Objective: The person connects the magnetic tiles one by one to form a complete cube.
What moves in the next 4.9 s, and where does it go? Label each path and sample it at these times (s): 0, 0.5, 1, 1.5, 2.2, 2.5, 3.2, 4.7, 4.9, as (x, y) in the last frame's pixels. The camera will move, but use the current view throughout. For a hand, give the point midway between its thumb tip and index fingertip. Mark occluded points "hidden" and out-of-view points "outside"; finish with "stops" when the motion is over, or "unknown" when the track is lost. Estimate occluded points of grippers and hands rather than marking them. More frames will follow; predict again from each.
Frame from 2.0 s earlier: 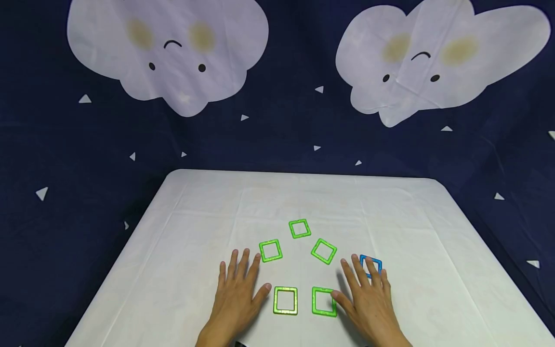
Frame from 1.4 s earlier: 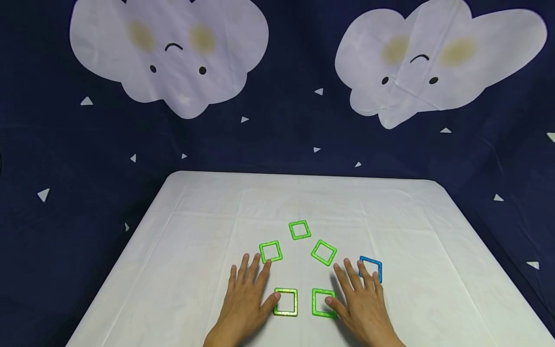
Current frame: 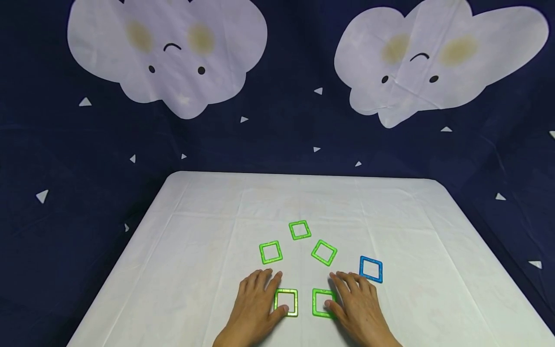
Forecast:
yellow-green square magnetic tile: (286, 303) (286, 303) (286, 303) (286, 303) (286, 303) (286, 303) (288, 302) (302, 303) (303, 303)
green square magnetic tile: (324, 303) (324, 303) (324, 303) (326, 301) (326, 298) (328, 299) (327, 298) (323, 282) (318, 279)
left hand: (285, 292) (285, 297) (285, 300) (285, 301) (282, 302) (280, 303) (282, 303) (296, 303) (297, 304)
right hand: (329, 290) (330, 291) (330, 290) (330, 291) (330, 290) (331, 290) (333, 288) (331, 276) (327, 274)

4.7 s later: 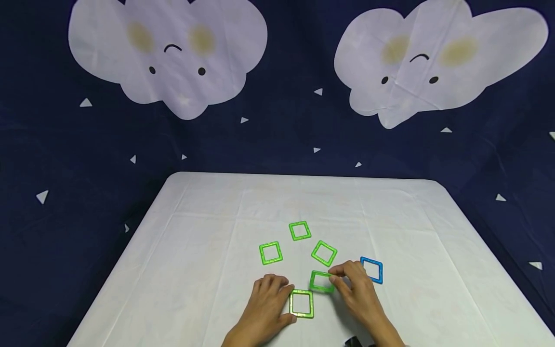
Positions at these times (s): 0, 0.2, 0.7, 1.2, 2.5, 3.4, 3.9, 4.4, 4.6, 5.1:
green square magnetic tile: (323, 282) (318, 280) (309, 278) (306, 278) (305, 280) (305, 280) (304, 281) (303, 282) (302, 281) (297, 283)
left hand: (296, 304) (297, 304) (297, 303) (295, 303) (291, 280) (294, 279) (298, 279) (296, 280) (295, 281) (291, 283)
right hand: (331, 276) (327, 275) (318, 275) (314, 277) (312, 279) (312, 279) (311, 279) (311, 278) (311, 278) (324, 268)

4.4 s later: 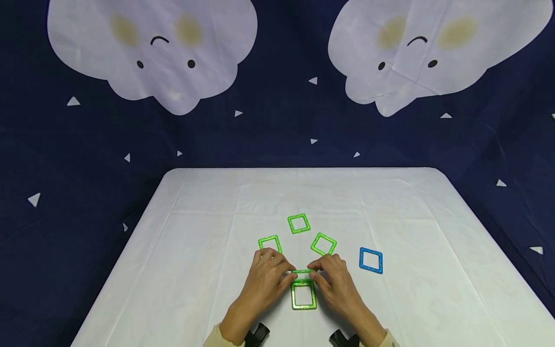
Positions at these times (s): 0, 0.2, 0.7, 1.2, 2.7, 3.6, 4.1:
green square magnetic tile: (302, 276) (301, 275) (296, 277) (293, 278) (289, 281) (287, 282) hidden
left hand: (296, 274) (294, 275) (290, 278) (288, 281) (284, 288) (284, 288) unknown
right hand: (310, 272) (311, 272) (323, 261) (335, 246) (330, 240) (332, 239) (333, 236)

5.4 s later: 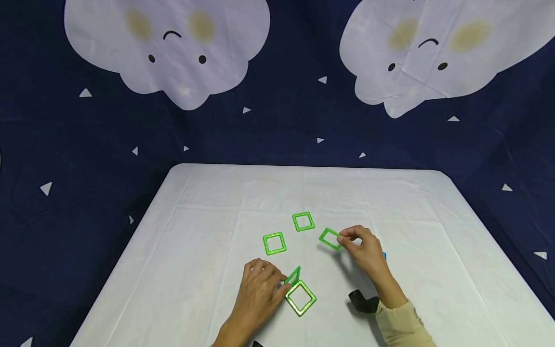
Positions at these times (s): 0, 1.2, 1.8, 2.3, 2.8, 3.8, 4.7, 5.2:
yellow-green square magnetic tile: (301, 298) (301, 297) (301, 297) (301, 297) (303, 297) (305, 298) (312, 293) (314, 291)
green square magnetic tile: (292, 279) (292, 279) (292, 278) (292, 278) (292, 279) (296, 281) (298, 287) (301, 289)
green square magnetic tile: (331, 239) (322, 266) (316, 275) (313, 279) (311, 279) (311, 278) (309, 275) (309, 274)
left hand: (289, 284) (290, 283) (290, 281) (289, 281) (289, 282) (293, 284) (294, 271) (301, 270)
right hand: (340, 237) (331, 266) (325, 274) (320, 279) (318, 281) (316, 280) (314, 271) (315, 269)

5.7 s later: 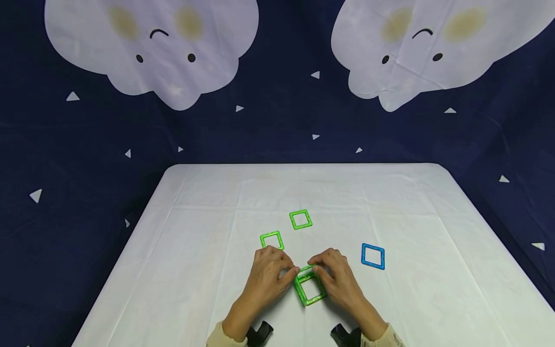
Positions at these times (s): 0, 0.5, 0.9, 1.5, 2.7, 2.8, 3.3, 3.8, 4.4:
right hand: (312, 267) (307, 266) (308, 263) (317, 237) (310, 216) (308, 216) (305, 212) stops

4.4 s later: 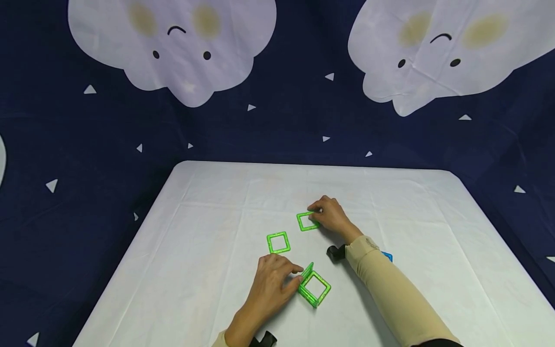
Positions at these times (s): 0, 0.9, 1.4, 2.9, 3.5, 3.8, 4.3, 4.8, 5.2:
green square magnetic tile: (308, 221) (310, 222) (311, 222) (321, 226) (325, 237) (326, 245) (328, 262) (326, 268) (325, 270)
right hand: (310, 214) (312, 214) (314, 214) (328, 222) (333, 235) (335, 243) (337, 261) (336, 269) (334, 271)

